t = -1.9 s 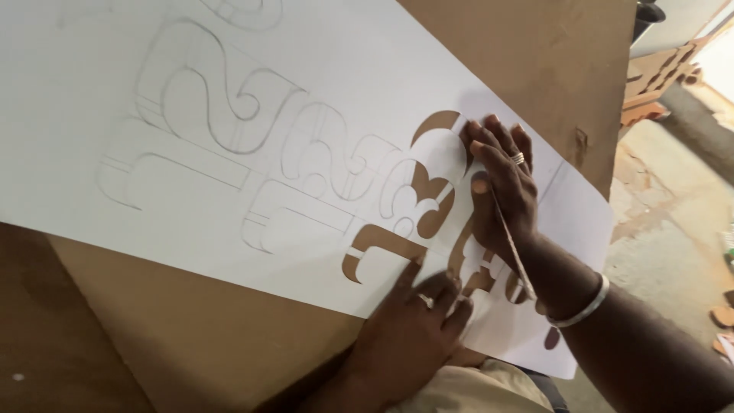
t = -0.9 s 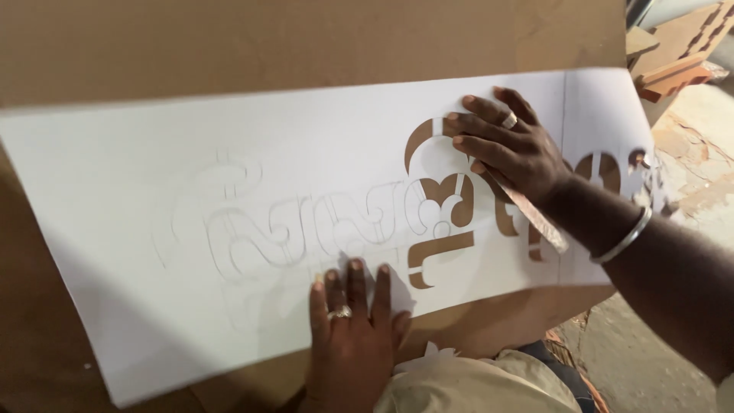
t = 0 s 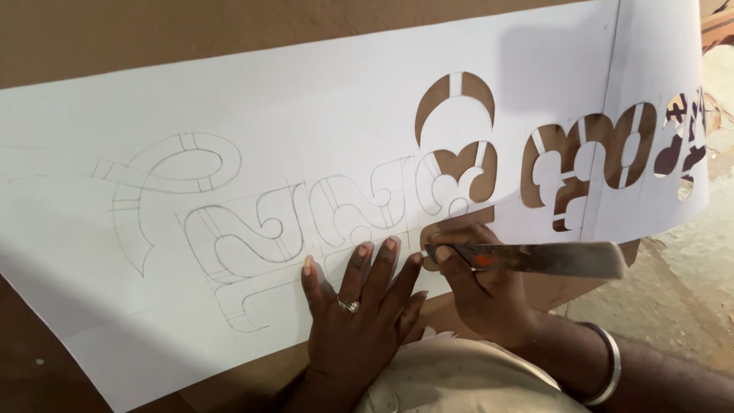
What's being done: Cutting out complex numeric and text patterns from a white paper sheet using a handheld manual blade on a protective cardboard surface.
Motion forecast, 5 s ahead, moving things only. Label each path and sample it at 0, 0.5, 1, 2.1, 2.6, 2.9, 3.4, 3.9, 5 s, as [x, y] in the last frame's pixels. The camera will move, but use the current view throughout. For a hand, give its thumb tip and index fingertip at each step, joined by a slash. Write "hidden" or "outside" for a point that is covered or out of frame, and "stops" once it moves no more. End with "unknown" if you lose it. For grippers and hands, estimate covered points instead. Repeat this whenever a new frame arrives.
flat metal cutting blade: [528, 257] [516, 258] [512, 266] [555, 228] [545, 188] [542, 187] [543, 182] stops
right hand: [442, 253]/[437, 244] [436, 250]/[437, 243] [433, 248]/[434, 245] [461, 226]/[459, 216] [460, 185]/[452, 182] [457, 182]/[449, 182] [460, 180]/[452, 177] [456, 181]/[449, 184] [455, 192]/[446, 187]

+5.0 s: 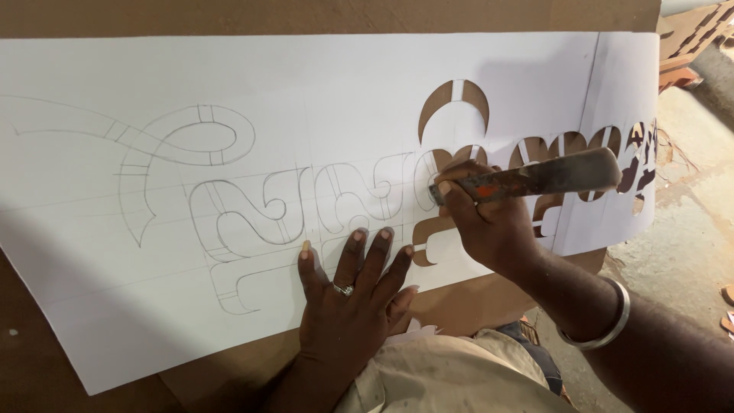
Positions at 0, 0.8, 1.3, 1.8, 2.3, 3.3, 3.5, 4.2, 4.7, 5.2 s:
flat metal cutting blade: [528, 180] [523, 190] [514, 204] [524, 182] [523, 173] [505, 199] stops
right hand: [450, 189]/[442, 185] [445, 203]/[441, 194] [447, 212]/[443, 205] [439, 180]/[432, 171] [436, 171]/[437, 165] [426, 177]/[424, 165] stops

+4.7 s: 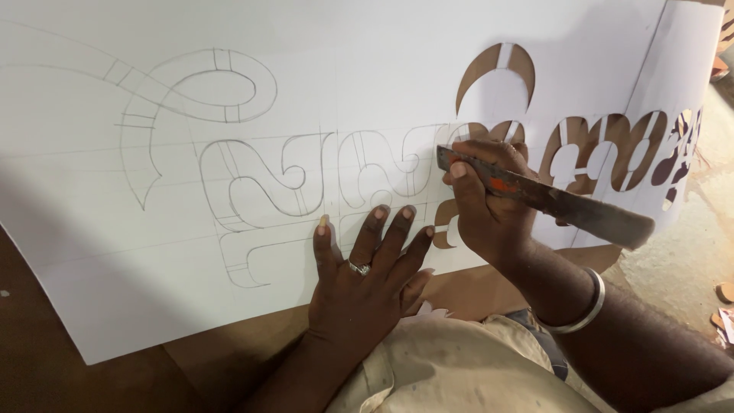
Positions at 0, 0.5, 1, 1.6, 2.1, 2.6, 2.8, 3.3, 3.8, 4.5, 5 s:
white paper stencil sheet: [409, 151] [412, 146] [412, 141] stops
flat metal cutting blade: [542, 198] [543, 196] [544, 195] [543, 195] [540, 196] [539, 200] [538, 201] [537, 203] [534, 207] [526, 212] [527, 213]

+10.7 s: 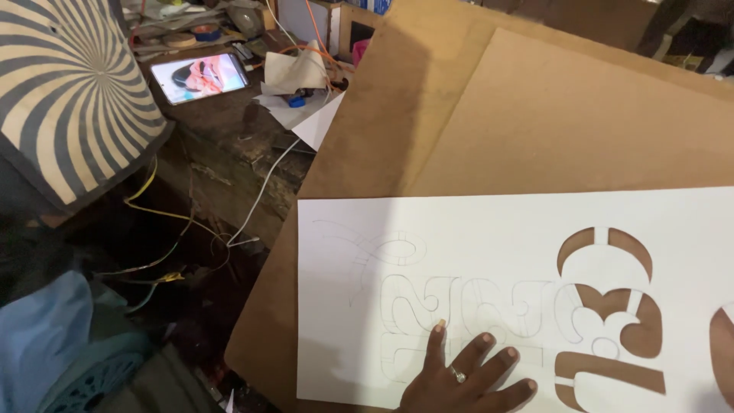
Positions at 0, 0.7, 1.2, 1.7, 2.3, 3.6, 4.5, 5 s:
flat metal cutting blade: hidden hidden [713, 408] [703, 370] [680, 340] [662, 313] [653, 298] [642, 295]
left hand: [511, 412]/[526, 382] [506, 402]/[521, 374] outside/[519, 377] outside/[518, 382] outside/[517, 380] outside/[516, 380] outside/[516, 382] outside/[514, 379]

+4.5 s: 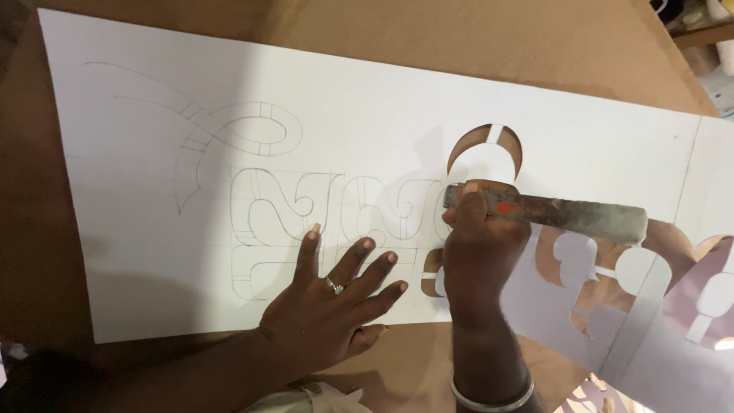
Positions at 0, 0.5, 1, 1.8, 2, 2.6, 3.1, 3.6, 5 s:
white paper stencil sheet: [407, 200] [406, 199] [408, 195] [412, 193] [411, 192] [411, 190] [414, 192] [410, 186] [380, 205]
flat metal cutting blade: [545, 211] [537, 208] [535, 206] [531, 207] [529, 206] [525, 204] [523, 218] [581, 175] [497, 209]
left hand: [380, 335]/[399, 284] [379, 330]/[397, 282] [380, 329]/[398, 279] [384, 323]/[401, 276] [383, 323]/[400, 276] [383, 321]/[400, 275] [386, 325]/[403, 276] [365, 326]/[396, 271] [339, 311]/[353, 262]
right hand: [469, 193]/[457, 206] [462, 194]/[452, 207] [457, 194]/[450, 200] [457, 202]/[447, 205] [454, 206]/[448, 207] [452, 214]/[447, 214] [457, 226]/[455, 226] [484, 211]/[476, 205] [430, 237]/[428, 242]

